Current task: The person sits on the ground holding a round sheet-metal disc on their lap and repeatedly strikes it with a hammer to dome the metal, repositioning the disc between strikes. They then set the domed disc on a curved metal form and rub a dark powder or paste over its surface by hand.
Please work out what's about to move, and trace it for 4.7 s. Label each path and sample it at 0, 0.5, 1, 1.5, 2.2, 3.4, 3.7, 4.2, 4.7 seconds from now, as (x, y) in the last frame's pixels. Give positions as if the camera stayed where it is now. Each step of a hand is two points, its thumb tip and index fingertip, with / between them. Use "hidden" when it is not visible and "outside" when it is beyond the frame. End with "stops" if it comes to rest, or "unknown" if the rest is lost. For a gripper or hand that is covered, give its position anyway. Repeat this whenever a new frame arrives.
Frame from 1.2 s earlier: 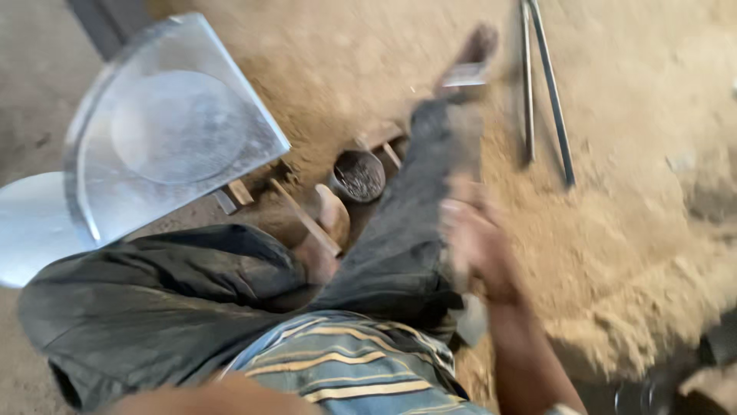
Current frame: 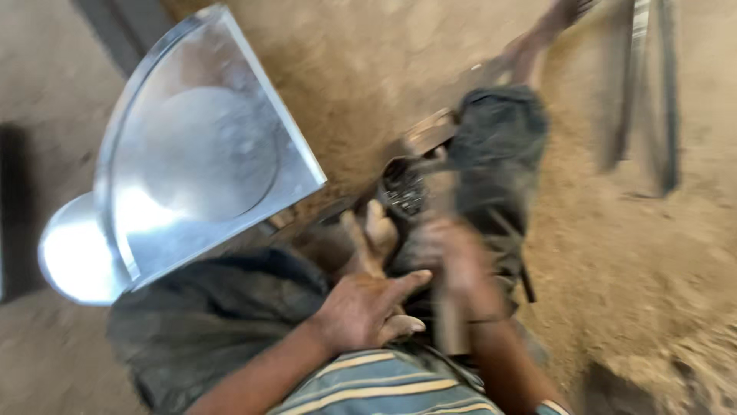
quarter-circle sheet-metal tray: (205, 152) (205, 152) (205, 152) (205, 152) (202, 156) (206, 147) (206, 139) (217, 148) (230, 161)
small metal punch: hidden hidden hidden (322, 231) (191, 244) (199, 190) (187, 174) (203, 184) (221, 199)
left hand: (397, 307)/(403, 273) (217, 221)/(180, 208) (337, 266)/(332, 254) (344, 236)/(329, 216) (211, 234)/(197, 216) (191, 224)/(205, 184) (186, 203)/(194, 170) (197, 216)/(212, 179) (218, 228)/(229, 190)
right hand: (442, 228)/(423, 226) (549, 251)/(558, 254) (386, 175)/(380, 164) (401, 181)/(396, 180) (418, 186)/(417, 183) (279, 199)/(275, 196) (262, 187)/(259, 181) (279, 181)/(284, 179) (296, 189)/(305, 193)

